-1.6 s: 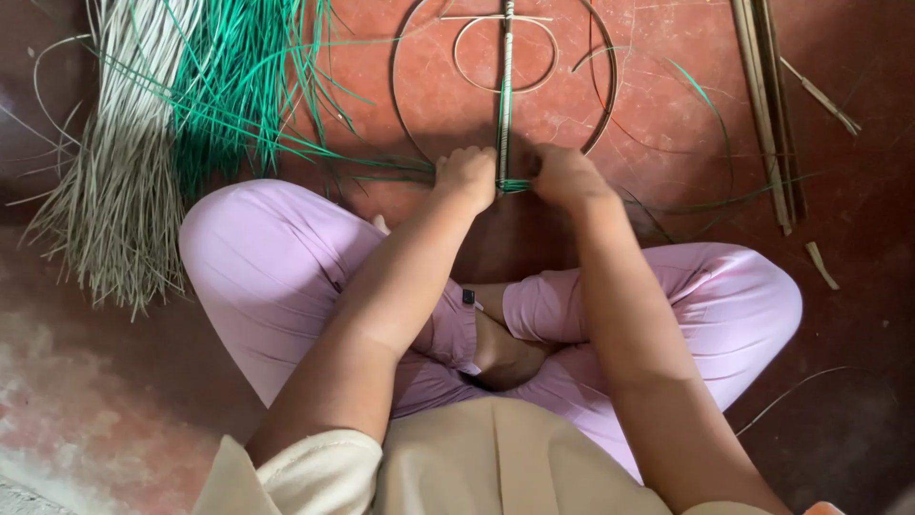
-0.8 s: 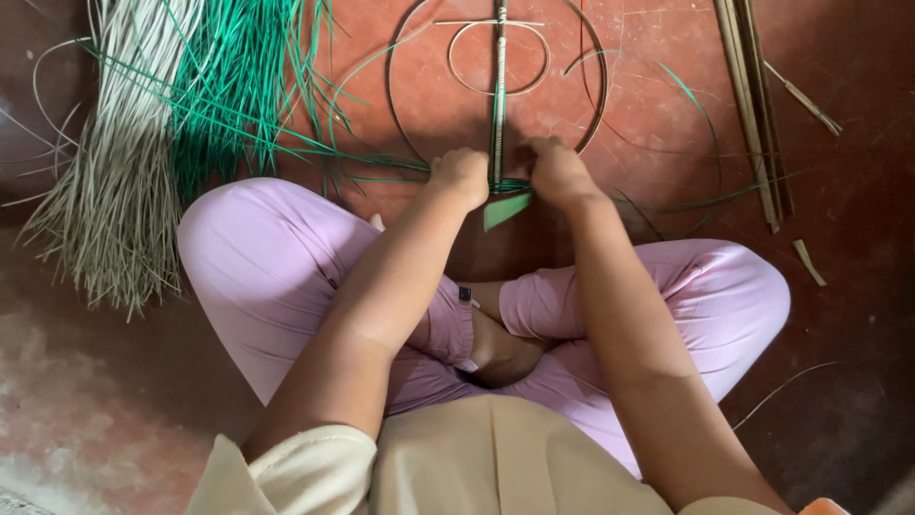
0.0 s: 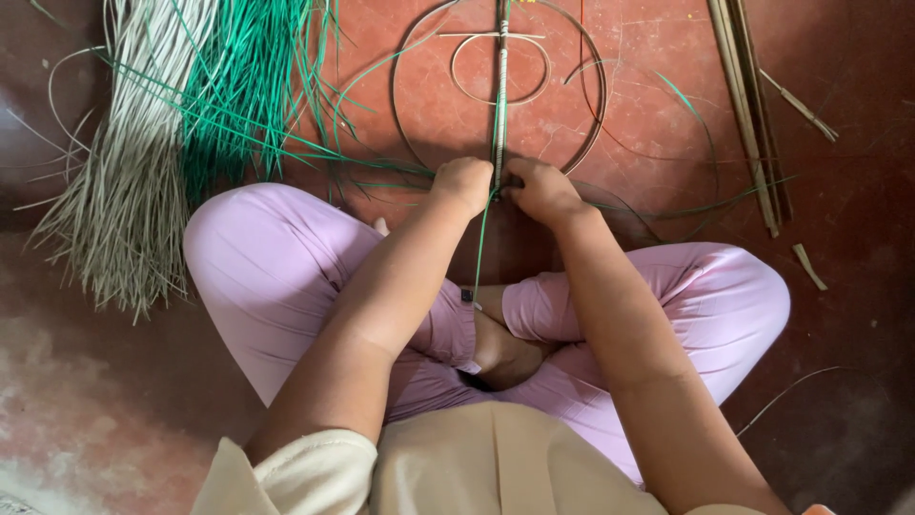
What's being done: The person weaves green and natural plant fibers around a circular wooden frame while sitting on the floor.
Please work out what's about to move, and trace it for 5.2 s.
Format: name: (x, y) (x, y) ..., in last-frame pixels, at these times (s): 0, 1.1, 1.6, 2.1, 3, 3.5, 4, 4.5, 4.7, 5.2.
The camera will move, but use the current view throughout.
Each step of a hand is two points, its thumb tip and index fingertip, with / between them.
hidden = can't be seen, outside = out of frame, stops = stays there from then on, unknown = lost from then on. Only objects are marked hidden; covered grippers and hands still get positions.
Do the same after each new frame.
wooden stick frame with hoops: (502, 86) (511, 89) (518, 98) (514, 98) (499, 100) (602, 127) stops
green fiber strand: (489, 207) (476, 176) (454, 103) (493, 139) (579, 140) (558, 120) (571, 53) (608, 92) (622, 102) (542, 195)
left hand: (479, 182)/(486, 187) (453, 180)/(452, 174) (506, 111)/(519, 88) outside (503, 159)/(502, 175) (529, 130)/(537, 138) (485, 40)/(489, 42) outside outside (497, 122)/(497, 122)
right hand: (506, 190)/(504, 180) (517, 145)/(512, 149) (523, 149)/(507, 151) (517, 140)/(512, 143) (598, 104)/(580, 62) (572, 94)/(571, 82) (607, 61)/(609, 64) (740, 27)/(724, 43) (760, 38)/(735, 63) (679, 90)/(668, 85)

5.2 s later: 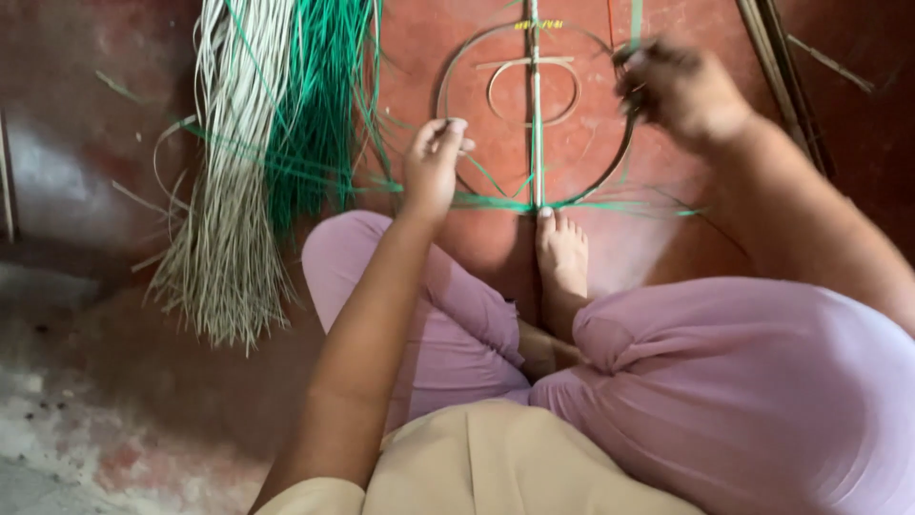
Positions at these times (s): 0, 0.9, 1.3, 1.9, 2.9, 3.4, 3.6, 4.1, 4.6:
green fiber strand: (515, 189) (569, 86) (545, 83) (570, 147) (599, 102) (533, 154) (538, 154) (575, 127) (612, 87)
left hand: (459, 125)/(460, 124) (561, 112)/(558, 127) (556, 87)/(567, 98) (569, 146)/(555, 130) (563, 221)/(559, 236) (548, 155)/(552, 157) (545, 158)/(550, 163) (574, 87)/(586, 102) (586, 83)/(603, 77)
right hand: (632, 65)/(621, 61) (601, 76)/(587, 64) (530, 195)/(527, 181) (581, 184)/(572, 195) (614, 136)/(595, 126) (563, 199)/(549, 197) (549, 206)/(534, 205) (588, 141)/(551, 154) (624, 104)/(601, 129)

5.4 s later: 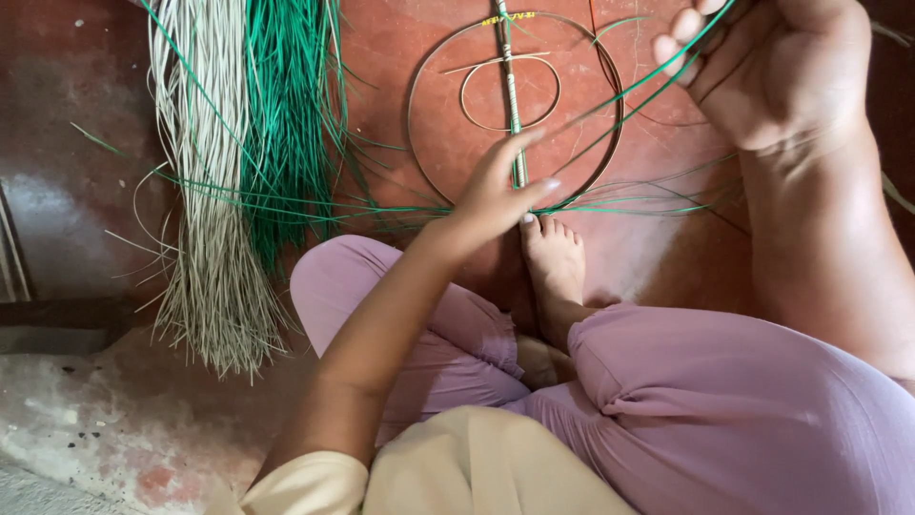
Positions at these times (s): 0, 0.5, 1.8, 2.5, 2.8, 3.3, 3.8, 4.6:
green fiber strand: (629, 100) (517, 108) hidden hidden hidden hidden hidden hidden
left hand: (554, 180)/(545, 135) (528, 121)/(546, 107) (448, 167)/(425, 132) (401, 119)/(407, 102) (406, 110)/(419, 90) (356, 197)/(303, 166) (284, 270)/(296, 267) (331, 146)/(324, 145)

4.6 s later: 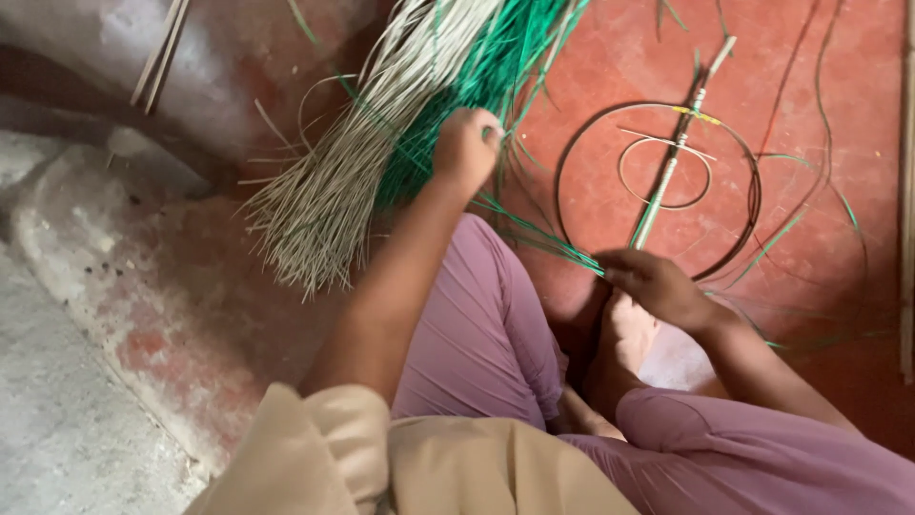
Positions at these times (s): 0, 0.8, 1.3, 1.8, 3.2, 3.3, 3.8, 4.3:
green fiber strand with pale tip: (503, 134) (612, 252) (691, 194) (589, 215) (742, 266) (695, 219) (719, 211) (687, 209)
left hand: (500, 132)/(494, 127) (589, 299)/(596, 292) (507, 52)/(539, 60) (536, 71)/(531, 81) (524, 106)/(530, 76) (489, 101)/(497, 70) (691, 225)/(696, 206) (698, 211)/(684, 213)
right hand: (605, 277)/(594, 259) (627, 238)/(622, 226) (673, 230)/(676, 222) (669, 285)/(662, 285) (768, 286)/(742, 273) (827, 286)/(805, 270) (727, 230)/(724, 218) (688, 229)/(684, 221)

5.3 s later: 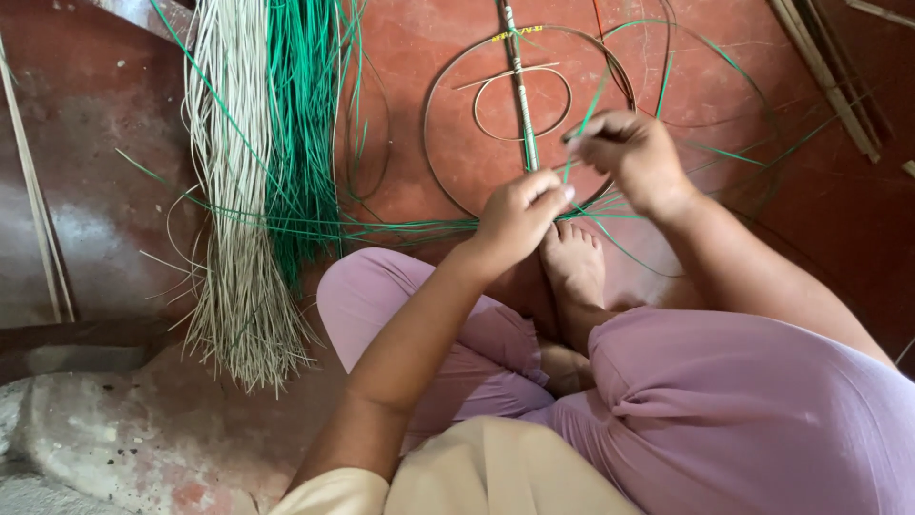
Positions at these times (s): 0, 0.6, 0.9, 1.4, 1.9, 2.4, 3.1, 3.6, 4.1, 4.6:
wooden stick frame with hoops: (525, 109) (525, 109) (525, 109) (525, 109) (525, 109) (525, 109) (525, 109) (505, 123) (520, 115) (526, 114)
green fiber strand with pale tip: (578, 137) (549, 180) (524, 133) (495, 133) (524, 167) (546, 175) (543, 174) (538, 185) stops
left hand: (566, 193)/(552, 210) (525, 180)/(524, 190) (458, 123)/(463, 119) (441, 127)/(439, 126) (481, 157)/(481, 152) (535, 169)/(537, 168) (535, 164)/(530, 163) (524, 179)/(510, 178) (531, 181)/(518, 172) (531, 187)/(529, 169)
right hand: (577, 142)/(572, 143) (574, 147)/(558, 124) (589, 149)/(578, 141) (703, 91)/(708, 89) (570, 202)/(567, 195) (573, 197)/(569, 187) (550, 189)/(546, 175) (552, 192)/(546, 185) (542, 196)/(531, 187) (543, 188)/(539, 184)

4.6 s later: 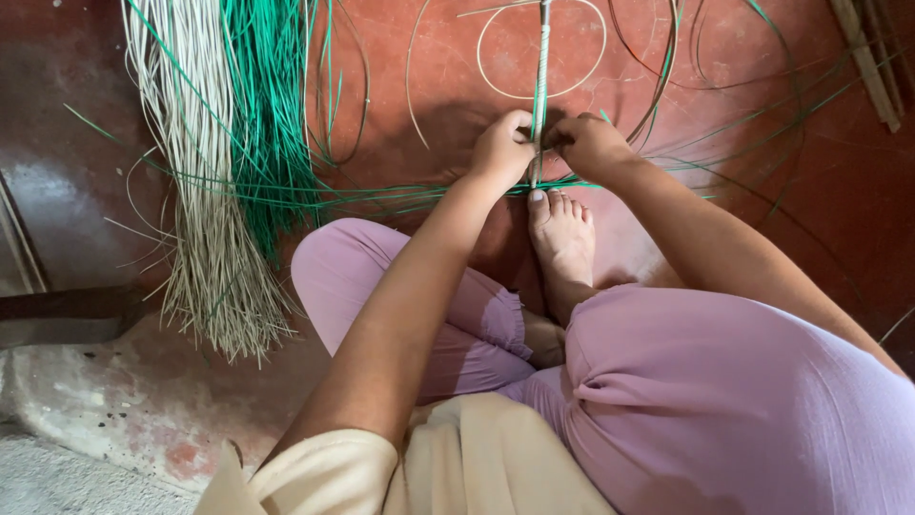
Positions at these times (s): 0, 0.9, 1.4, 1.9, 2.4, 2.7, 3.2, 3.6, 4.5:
wooden stick frame with hoops: (542, 63) (529, 55) (530, 53) (523, 60) stops
green fiber strand with pale tip: (546, 137) (542, 137) (542, 146) (534, 154) (525, 155) (525, 149) (532, 133) (565, 95) (484, 146)
left hand: (540, 147)/(539, 126) (531, 142)/(535, 119) (525, 149)/(533, 112) (426, 187)/(445, 189) (461, 187)/(470, 186) (447, 141)/(446, 126) (466, 106)/(469, 55) outside/(557, 8) (456, 56)/(473, 62)
right hand: (553, 148)/(549, 143) (530, 157)/(545, 154) (538, 154)/(540, 147) (618, 145)/(625, 132) (605, 158)/(577, 165) (647, 112)/(604, 86) unknown

